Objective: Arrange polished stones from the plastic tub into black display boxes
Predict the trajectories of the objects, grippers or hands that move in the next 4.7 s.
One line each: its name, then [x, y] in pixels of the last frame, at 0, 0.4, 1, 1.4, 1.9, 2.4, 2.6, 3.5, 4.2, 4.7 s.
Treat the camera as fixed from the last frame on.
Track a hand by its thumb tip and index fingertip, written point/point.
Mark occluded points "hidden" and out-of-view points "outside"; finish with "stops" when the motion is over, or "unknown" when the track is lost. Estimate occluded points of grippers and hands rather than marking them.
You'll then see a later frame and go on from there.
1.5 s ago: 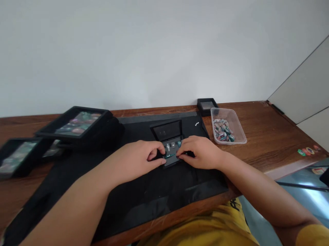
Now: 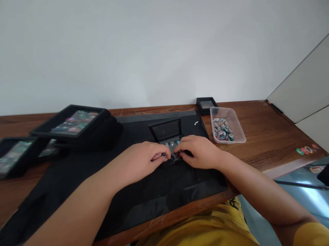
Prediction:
small teal polished stone: hidden hidden hidden hidden [170, 156] [167, 154] [167, 153] [168, 154] [165, 156] [163, 158]
left hand: [166, 156]/[167, 161] [165, 157]/[167, 161] [164, 157]/[167, 161] [164, 156]/[168, 161] [165, 156]/[167, 160] [161, 155]/[165, 158] [162, 154]/[162, 157] [170, 158]/[162, 155] [166, 158]/[161, 162] [161, 156]/[162, 158]
right hand: [181, 153]/[174, 155] [178, 155]/[176, 155] [176, 154]/[174, 156] [174, 155]/[174, 155] [178, 155]/[175, 158] [182, 151]/[179, 154] [180, 150]/[178, 150] [176, 157]/[173, 156] [175, 156]/[169, 161] [174, 154]/[167, 159]

